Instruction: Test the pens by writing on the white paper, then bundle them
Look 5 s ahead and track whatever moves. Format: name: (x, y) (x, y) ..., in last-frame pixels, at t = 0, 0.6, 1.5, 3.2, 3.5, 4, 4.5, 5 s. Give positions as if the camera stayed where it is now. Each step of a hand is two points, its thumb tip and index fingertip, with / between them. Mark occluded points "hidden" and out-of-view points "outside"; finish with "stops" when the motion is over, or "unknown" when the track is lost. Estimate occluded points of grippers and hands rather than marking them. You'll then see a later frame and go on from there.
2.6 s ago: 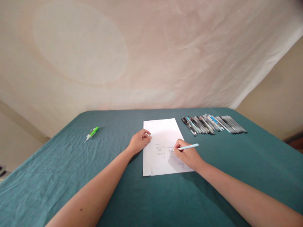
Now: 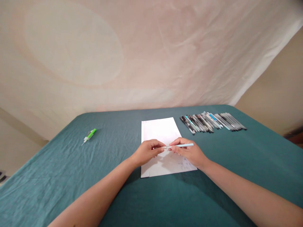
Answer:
light blue pen: (181, 146) (170, 145) (167, 144) (182, 127) stops
green pen barrel: (91, 135) (91, 135) (91, 135) hidden (90, 133) (152, 141) (159, 156) (158, 158)
gray pen grip section: (86, 138) (86, 138) (86, 138) hidden hidden hidden (156, 152) (156, 152)
thin ink refill: (83, 143) (83, 143) (83, 143) hidden hidden hidden (156, 155) (157, 154)
left hand: (164, 150)/(167, 150) (161, 146)/(164, 146) (157, 143)/(159, 142) unknown
right hand: (172, 149)/(171, 148) (177, 144)/(174, 143) (177, 145)/(175, 145) (187, 135)/(194, 140) stops

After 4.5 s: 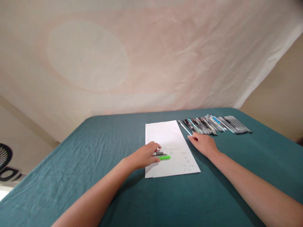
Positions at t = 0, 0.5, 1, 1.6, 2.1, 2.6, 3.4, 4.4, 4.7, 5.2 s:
green pen barrel: (163, 158) (162, 159) (162, 159) (162, 159) (162, 159) (162, 159) (162, 159) (167, 154) (166, 153) (152, 144)
thin ink refill: (160, 156) (160, 155) (160, 155) (155, 152) (156, 151) (158, 152) (170, 146) (179, 139) (176, 142) (160, 133)
left hand: (158, 160)/(162, 151) (154, 153)/(156, 153) (152, 154)/(153, 156) (146, 152)/(147, 154) (144, 150)/(150, 153) (148, 151)/(154, 154) (162, 151)/(161, 148) (164, 159)/(166, 157) (164, 157)/(165, 157) (152, 146)/(154, 149)
right hand: (190, 137)/(196, 142) (190, 136)/(196, 142) (174, 154)/(172, 156) (168, 152)/(168, 152) (171, 150)/(170, 150) (169, 150)/(168, 151) (170, 147)/(169, 151) (180, 138)/(178, 142) (173, 145)/(171, 146) (165, 154)/(163, 153)

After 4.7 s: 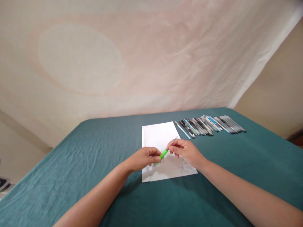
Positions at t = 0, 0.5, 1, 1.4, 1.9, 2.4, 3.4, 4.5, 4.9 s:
green pen barrel: (163, 155) (149, 147) (150, 152) (152, 152) (155, 153) (156, 153) (157, 153) stops
gray pen grip section: hidden (157, 157) (174, 138) (171, 141) (166, 148) (166, 149) stops
thin ink refill: (172, 144) (156, 135) (160, 144) (161, 147) hidden hidden hidden hidden hidden
left hand: (161, 160)/(163, 160) (149, 149)/(151, 152) (150, 154)/(151, 157) (151, 154)/(151, 157) (155, 155)/(154, 160) (156, 153)/(154, 160) (156, 153)/(155, 159) (156, 152)/(156, 158) (156, 152)/(157, 154)
right hand: (170, 147)/(168, 148) (162, 157)/(160, 156) (181, 138)/(178, 137) (179, 141)/(175, 140) (174, 148)/(170, 147) (173, 149)/(170, 148) (171, 153)/(169, 150) (170, 153)/(171, 149) (171, 153)/(172, 152)

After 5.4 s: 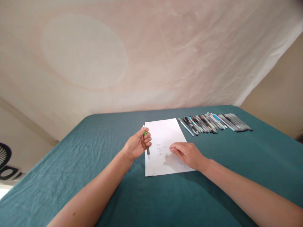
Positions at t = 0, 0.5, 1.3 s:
green pen barrel: (145, 134) (136, 137) (138, 135)
left hand: (146, 128)/(147, 133) (137, 129)/(134, 137) (139, 128)/(135, 137)

